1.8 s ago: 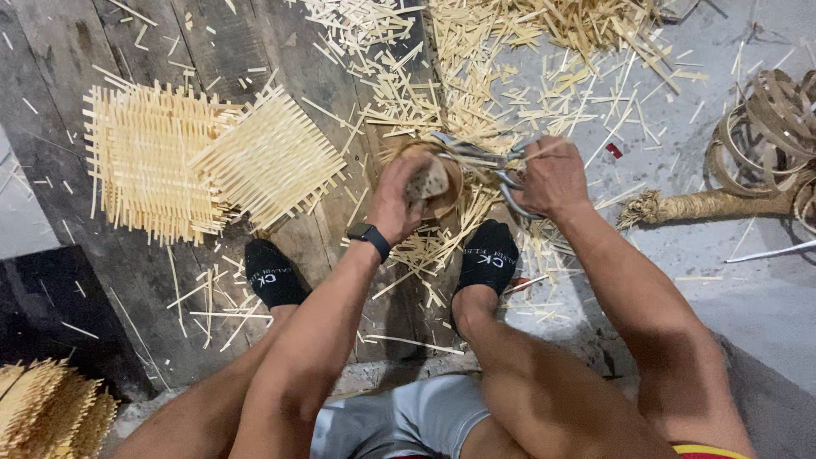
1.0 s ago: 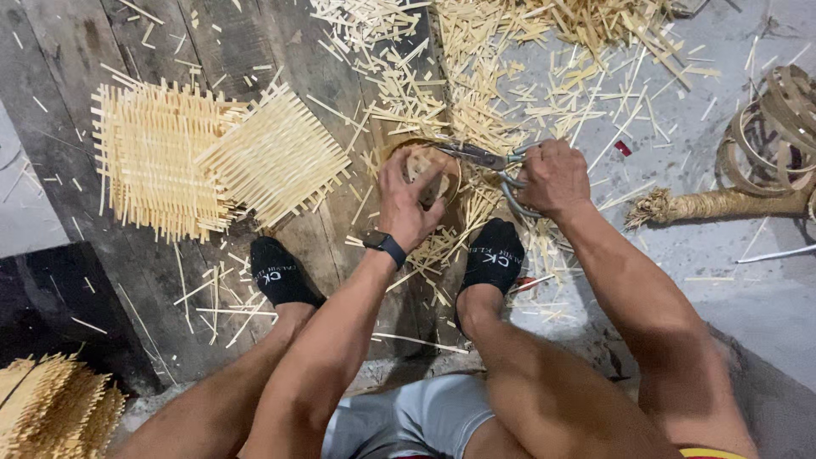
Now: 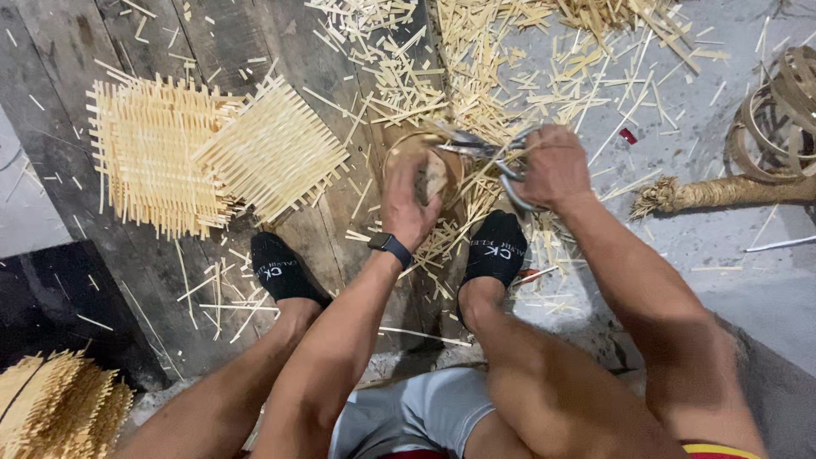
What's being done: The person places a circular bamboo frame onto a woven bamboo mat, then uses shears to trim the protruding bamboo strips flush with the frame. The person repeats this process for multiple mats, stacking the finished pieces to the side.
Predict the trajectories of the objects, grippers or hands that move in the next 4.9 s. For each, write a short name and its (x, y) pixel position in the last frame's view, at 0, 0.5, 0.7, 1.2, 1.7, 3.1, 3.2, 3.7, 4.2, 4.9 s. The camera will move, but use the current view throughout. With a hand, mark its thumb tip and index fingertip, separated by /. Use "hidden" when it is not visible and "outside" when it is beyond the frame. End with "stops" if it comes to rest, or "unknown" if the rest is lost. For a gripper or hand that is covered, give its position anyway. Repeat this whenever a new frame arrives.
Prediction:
metal shears: (495, 153) (496, 155) (491, 154) (564, 133) stops
round wooden mold with block handle: (428, 172) (433, 184) (431, 185) (430, 188) (439, 205) (450, 191) (462, 197) (493, 174) (423, 176) (412, 171)
round woven bamboo piece with rim: (423, 168) (424, 176) (422, 179) (430, 184) (440, 199) (433, 170) (416, 175) outside outside hidden
woven bamboo mat: (273, 149) (273, 149) (273, 149) (273, 149) (273, 149) (273, 149) (273, 149) (273, 149) (273, 149) (302, 122)
left hand: (435, 195)/(422, 154) (424, 205)/(439, 170) (418, 206)/(442, 179) (418, 158)/(398, 133) (425, 158)/(420, 153) (423, 159)/(425, 152) (403, 136)/(403, 142) (303, 62)/(330, 65) (396, 152)/(385, 140) (295, 164)/(270, 170)
right hand: (513, 173)/(537, 154) (507, 175)/(538, 145) (511, 173)/(534, 159) (546, 163)/(553, 147) (460, 178)/(466, 178) (440, 208)/(449, 191) (454, 211)/(456, 192) (511, 190)/(502, 173) (452, 176)/(447, 167) (454, 176)/(448, 180)

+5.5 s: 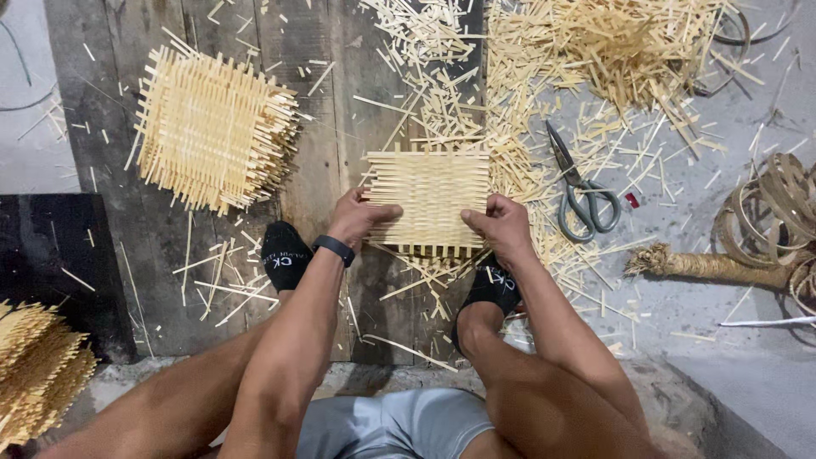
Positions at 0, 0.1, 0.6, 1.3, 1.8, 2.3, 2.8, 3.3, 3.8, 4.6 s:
bundle of bamboo rings: hidden hidden hidden (783, 234) (769, 232) (658, 234) (669, 245) (664, 227) stops
thin bamboo ring: hidden hidden hidden hidden hidden hidden (677, 254) (517, 265) (491, 320) (439, 222)
left hand: (395, 208)/(380, 189) (396, 210)/(387, 194) (386, 217)/(380, 200) (288, 207)/(252, 189) (272, 233)/(244, 218) (291, 224)/(262, 204) (286, 196)/(256, 175) (486, 195)/(505, 198) (456, 210)/(494, 238) (372, 161)/(388, 175)
right hand: (464, 213)/(479, 217) (464, 215)/(480, 215) (451, 223)/(469, 214) (709, 257)/(784, 254) (693, 255)/(752, 229) (596, 252)/(634, 240) (667, 271)/(671, 270) (524, 309)/(539, 282) (490, 269)/(488, 251) (520, 189)/(488, 204)

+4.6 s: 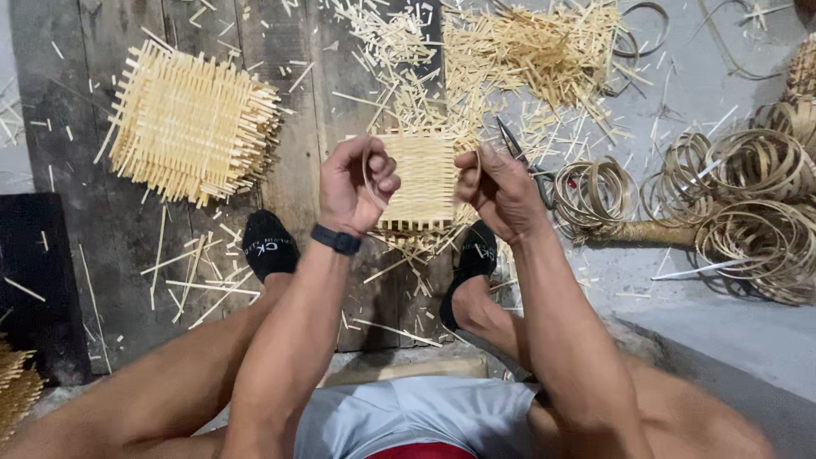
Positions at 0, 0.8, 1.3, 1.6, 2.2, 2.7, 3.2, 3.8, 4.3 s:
thin bamboo ring: (422, 181) (411, 180) (406, 187) (407, 186) (410, 187) (410, 188) (418, 194) (413, 199) hidden
left hand: (361, 132)/(375, 145) (374, 156)/(372, 154) (370, 181)/(366, 175) (366, 176)/(365, 172) (374, 176)/(370, 170) (382, 167)/(379, 158) (414, 155)/(412, 154) (417, 155)/(413, 160) (409, 192)/(413, 183)
right hand: (488, 144)/(462, 163) (453, 176)/(454, 173) (443, 178)/(447, 173) (442, 176)/(444, 171) (443, 177)/(447, 174) (440, 177)/(448, 179) (400, 225)/(397, 237) (436, 182)/(441, 198) (589, 166)/(599, 163)

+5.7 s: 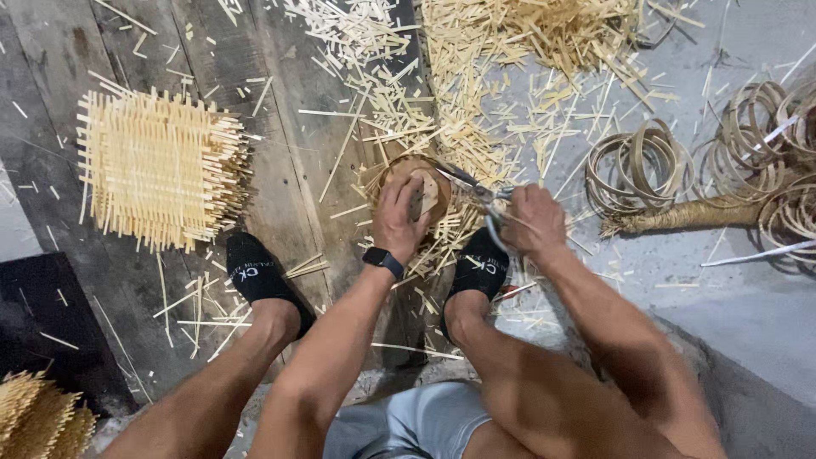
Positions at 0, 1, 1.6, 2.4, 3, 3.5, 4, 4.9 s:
metal shears: (485, 198) (480, 177) (473, 176) (466, 175) (483, 178) (479, 178) (520, 155) (530, 144)
woven bamboo mat: (411, 189) (406, 178) (407, 187) (412, 197) (411, 192) (415, 190) (417, 196) (421, 205)
thin bamboo ring: (414, 190) (409, 182) (408, 190) (413, 199) (410, 192) (414, 191) (416, 197) (419, 206)
left hand: (426, 215)/(417, 177) (429, 214)/(423, 187) (411, 222)/(415, 191) (410, 216)/(417, 173) (431, 221)/(435, 189) (429, 231)/(440, 209) (419, 215)/(420, 185) (388, 186)/(391, 185)
right hand: (503, 217)/(518, 201) (498, 199)/(516, 180) (503, 186)/(511, 172) (497, 190)/(509, 173) (509, 194)/(521, 173) (495, 196)/(519, 173) (525, 183)/(549, 176) (451, 212)/(455, 219)

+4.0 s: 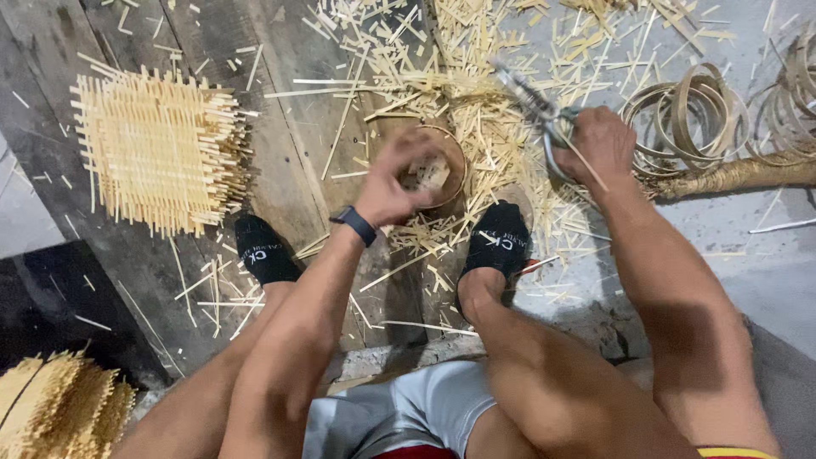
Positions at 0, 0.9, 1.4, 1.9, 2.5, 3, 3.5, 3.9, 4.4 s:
metal shears: (543, 112) (556, 99) stops
round wooden mold with block handle: (431, 170) (439, 170) (428, 178) (431, 209) (429, 180) (340, 176) (298, 187) stops
woven bamboo mat: (427, 166) (432, 175) (429, 171) (435, 177) (382, 178) outside hidden hidden hidden
woven bamboo mat: (156, 150) (156, 150) (156, 150) (156, 150) (156, 150) (156, 150) (133, 131) (126, 117) (419, 150)
thin bamboo ring: (427, 166) (432, 175) (429, 171) (437, 176) (382, 178) hidden hidden hidden hidden
left hand: (431, 185)/(431, 153) (398, 156)/(401, 154) (409, 187)/(413, 185) (445, 179)/(435, 157) (352, 155)/(343, 162) (403, 141)/(400, 133) (216, 140)/(192, 133) (166, 140)/(172, 140) (395, 228)/(398, 211)
right hand: (550, 144)/(578, 134) (466, 180)/(472, 188) (465, 175)/(476, 186) (438, 211)/(449, 201) (492, 182)/(492, 177) (461, 157)/(441, 147) (449, 173)/(444, 178) (453, 176)/(446, 181) (480, 136)/(460, 141)

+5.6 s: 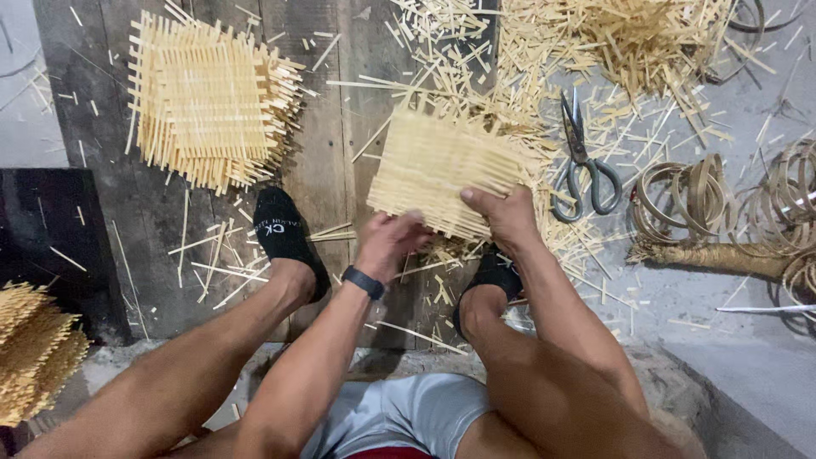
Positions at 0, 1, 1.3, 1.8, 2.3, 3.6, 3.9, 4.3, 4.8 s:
woven bamboo mat: (444, 172) (439, 181) (435, 180) (432, 182) (420, 183) (429, 181) stops
thin bamboo ring: hidden hidden hidden hidden hidden (702, 210) (709, 207) (715, 278) (610, 244)
left hand: (410, 213)/(407, 209) (392, 183)/(383, 169) (389, 184)/(382, 173) (391, 185)/(381, 175) (377, 188)/(366, 176) (419, 233)/(430, 198) (434, 231)/(439, 193) (493, 247)/(495, 208) (533, 211)/(552, 201)
right hand: (466, 198)/(472, 177) (455, 195)/(467, 181) (453, 191)/(469, 178) (453, 191)/(467, 177) (448, 198)/(461, 184) (673, 226)/(709, 219) (658, 235)/(667, 232) (779, 305)/(760, 294) (607, 308)/(658, 271)

